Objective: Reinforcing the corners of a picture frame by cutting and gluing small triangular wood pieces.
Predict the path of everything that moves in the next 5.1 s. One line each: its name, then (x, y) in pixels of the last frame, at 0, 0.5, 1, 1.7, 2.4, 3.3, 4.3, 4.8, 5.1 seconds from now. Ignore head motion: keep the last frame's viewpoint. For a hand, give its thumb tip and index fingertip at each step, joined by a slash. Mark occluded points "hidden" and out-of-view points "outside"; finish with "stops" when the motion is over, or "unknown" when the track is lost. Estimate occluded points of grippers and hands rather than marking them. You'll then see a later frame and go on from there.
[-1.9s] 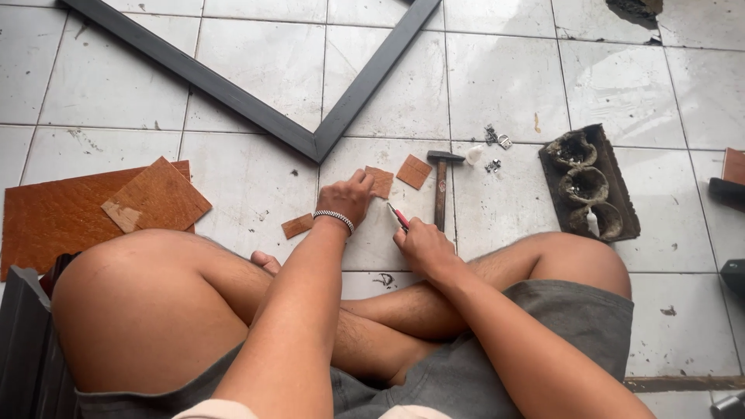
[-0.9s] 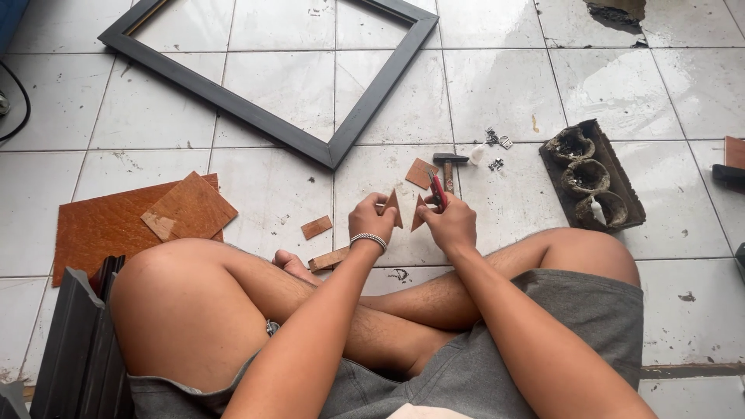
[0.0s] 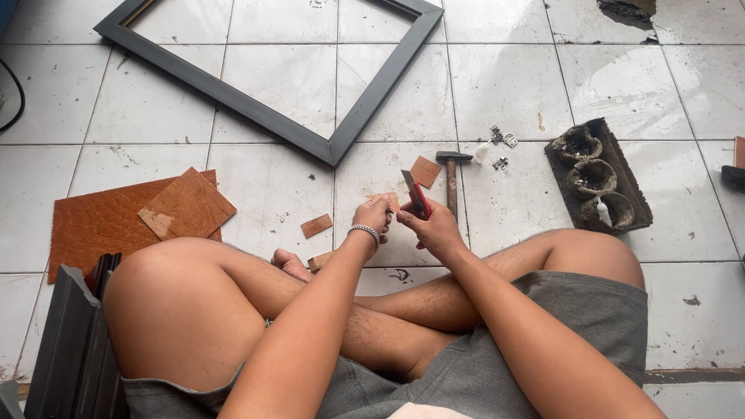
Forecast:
red utility knife: (418, 198) (397, 220) (396, 222) (395, 220) (397, 220) (432, 193) (408, 217) (410, 211) (416, 202)
small triangular wood piece: (390, 203) (370, 206) (371, 206) (376, 207) (374, 206) (395, 208) (365, 201) (368, 198) (401, 214)
left hand: (385, 195)/(390, 210) (364, 202)/(371, 212) (365, 206)/(371, 212) (368, 207)/(375, 215) (370, 205)/(377, 212) (393, 201)/(389, 215) (367, 201)/(359, 216) (369, 200)/(357, 214) (397, 214)/(377, 228)
right hand: (398, 213)/(403, 207) (394, 223)/(406, 228) (392, 225)/(406, 233) (394, 222)/(410, 234) (394, 222)/(409, 238) (415, 198)/(419, 215) (404, 218)/(412, 234) (410, 214)/(414, 231) (406, 216)/(410, 225)

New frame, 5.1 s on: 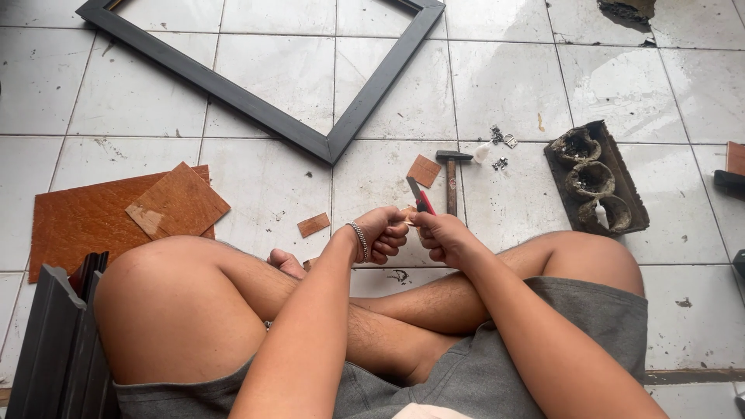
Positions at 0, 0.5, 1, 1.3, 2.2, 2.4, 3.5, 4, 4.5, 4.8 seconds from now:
red utility knife: (423, 201) (410, 221) (410, 222) (408, 221) (406, 220) (409, 226) (419, 211) (414, 224) stops
small triangular wood piece: (407, 214) (385, 205) (382, 204) (382, 204) (383, 207) (383, 209) (391, 201) (412, 199) (414, 187) (403, 174)
left hand: (403, 214)/(382, 228) (378, 203)/(382, 213) (375, 204)/(382, 213) (374, 202)/(381, 213) (375, 206)/(381, 217) (376, 207)/(381, 218) (388, 195)/(387, 204) (412, 194)/(409, 203) (355, 162)/(354, 165) (324, 165)/(325, 124)
right hand: (412, 216)/(416, 225) (410, 220)/(418, 239) (409, 224)/(419, 238) (407, 223)/(418, 237) (400, 218)/(413, 235) (406, 228)/(418, 244) (420, 217)/(430, 217) (447, 175)/(449, 183) (421, 175)/(426, 181) (405, 175)/(414, 169)

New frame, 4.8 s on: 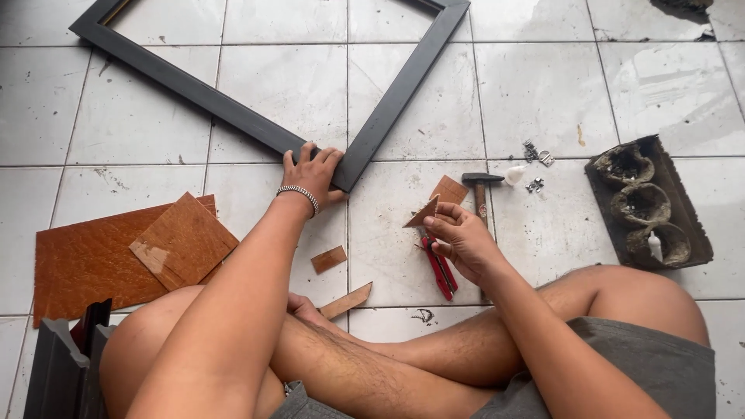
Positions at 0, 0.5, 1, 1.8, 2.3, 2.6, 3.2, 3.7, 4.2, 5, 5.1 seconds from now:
dark gray picture frame: (275, 35) (299, 62) stops
small triangular wood piece: (423, 214) (400, 209) (400, 208) (404, 208) (393, 205) (374, 196) stops
small white glue bottle: (514, 176) (514, 176) (514, 176) (513, 181) (465, 182) (431, 195) (414, 212) (413, 213) (413, 214) (421, 212) (420, 211)
left hand: (337, 199)/(336, 155) (382, 234)/(378, 189) (392, 263)/(385, 207) (368, 247)/(395, 206) (376, 224)/(386, 213) (365, 215)/(369, 206) (366, 219)/(365, 206) stops
right hand: (426, 218)/(434, 208) (416, 212)/(417, 209) (409, 216)/(425, 225) (492, 192)/(528, 165) (450, 181)/(452, 178) (419, 198)/(417, 194) (407, 219)/(412, 214) (404, 216)/(410, 214) (406, 216)/(410, 215) (415, 216)/(419, 217) (414, 215)/(418, 216)

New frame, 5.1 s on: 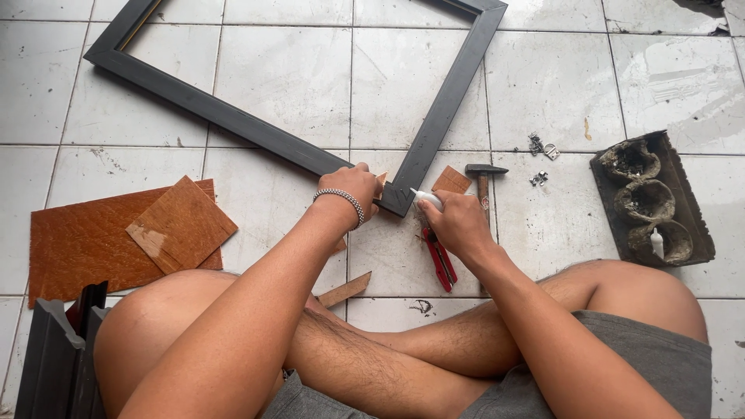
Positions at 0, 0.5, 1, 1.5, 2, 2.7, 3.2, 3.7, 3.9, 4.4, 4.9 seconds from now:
small triangular wood piece: (381, 182) (375, 185) (363, 177) (363, 179) (362, 179) (363, 175) (403, 190) (403, 192) (403, 191) (395, 195) (394, 196)
small white glue bottle: (428, 201) (421, 208) (421, 209) (406, 210) (400, 208) (405, 213) (449, 186) (448, 187) (447, 187) (429, 186) (418, 186)
left hand: (371, 210)/(370, 196) (365, 199)/(365, 192) (354, 193)/(358, 170) (352, 194)/(356, 172) (351, 192)/(355, 172) (358, 190)/(361, 164) (398, 209)/(400, 177) (397, 210)/(399, 177) (396, 210)/(398, 176) (371, 192)/(367, 161) (383, 194)/(368, 167)
right hand: (422, 205)/(426, 206) (416, 212)/(421, 212) (413, 213)/(420, 216) (396, 208)/(407, 216) (391, 207)/(400, 216) (398, 209)/(407, 222) (444, 181)/(434, 197) (440, 183)/(431, 197) (439, 184)/(430, 198) (422, 186)/(412, 190) (411, 189)/(410, 192)

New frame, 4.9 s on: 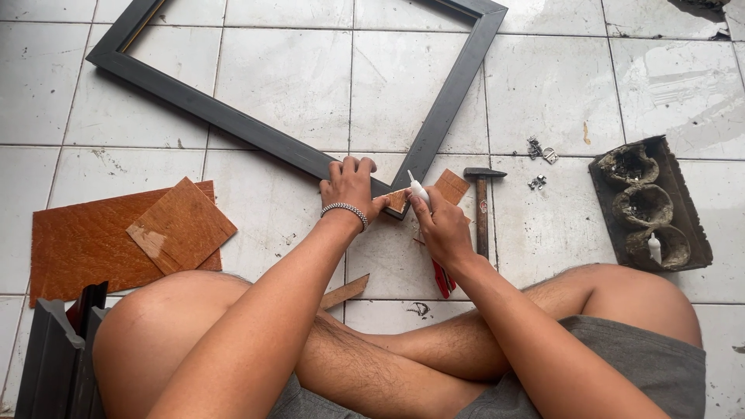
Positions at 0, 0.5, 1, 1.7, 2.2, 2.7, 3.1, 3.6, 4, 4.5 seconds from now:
dark gray picture frame: (303, 41) (303, 41) (303, 41) (303, 41) (303, 41) (303, 41) (309, 41) (295, 22) (314, 31) (307, 31)
small triangular wood piece: (396, 201) (404, 205) (407, 202) (412, 198) (414, 208) (401, 209) (401, 209) (403, 191) (400, 210) (409, 209)
small white glue bottle: (419, 192) (462, 189) (525, 214) (521, 215) stops
left hand: (385, 200)/(370, 172) (390, 208)/(392, 201) (395, 253)/(408, 207) (417, 258)/(411, 206) (407, 244)/(405, 223) (363, 198)/(370, 229) (366, 188)/(357, 211) (367, 178)/(360, 199) (379, 181)/(378, 210) (398, 197)/(388, 206)
right hand: (412, 196)/(411, 198) (457, 191)/(453, 188) (515, 220)/(521, 206) (508, 232)/(515, 217) (445, 241)/(448, 233) (468, 217)/(430, 250) (449, 210)/(421, 229) (424, 183)/(430, 190) (403, 193)/(408, 213) (410, 190)/(414, 210)

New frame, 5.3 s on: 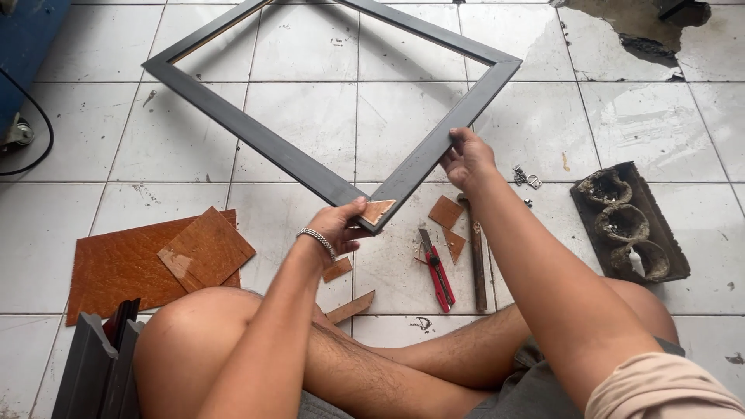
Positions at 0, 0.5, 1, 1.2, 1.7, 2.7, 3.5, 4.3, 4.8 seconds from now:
dark gray picture frame: (326, 64) (338, 73) (322, 77) (319, 69) (325, 96) stops
red utility knife: (436, 271) (436, 271) (436, 271) (436, 271) (436, 271) (447, 258) (436, 262) (437, 264) (442, 253)
small triangular wood piece: (376, 212) (203, 168) (169, 152) (172, 137) (182, 154) stops
small triangular wood piece: (454, 243) (454, 243) (454, 243) (454, 243) (454, 246) (391, 249) (414, 267) (414, 259) (409, 262)
left hand: (364, 199)/(361, 212) (295, 197)/(335, 188) (310, 184)/(294, 191) (295, 177)/(292, 187) (382, 223)/(375, 220) (389, 252)/(389, 263) (411, 250)/(397, 275) (394, 233)/(410, 267) (403, 259)/(408, 274)
right hand: (453, 133)/(460, 133) (412, 148)/(408, 158) (410, 191)/(414, 199) (419, 214)/(417, 212) (455, 247)/(456, 233) (447, 279)/(443, 273) (421, 269)/(425, 263) (418, 279)/(428, 279) (425, 258)/(429, 249)

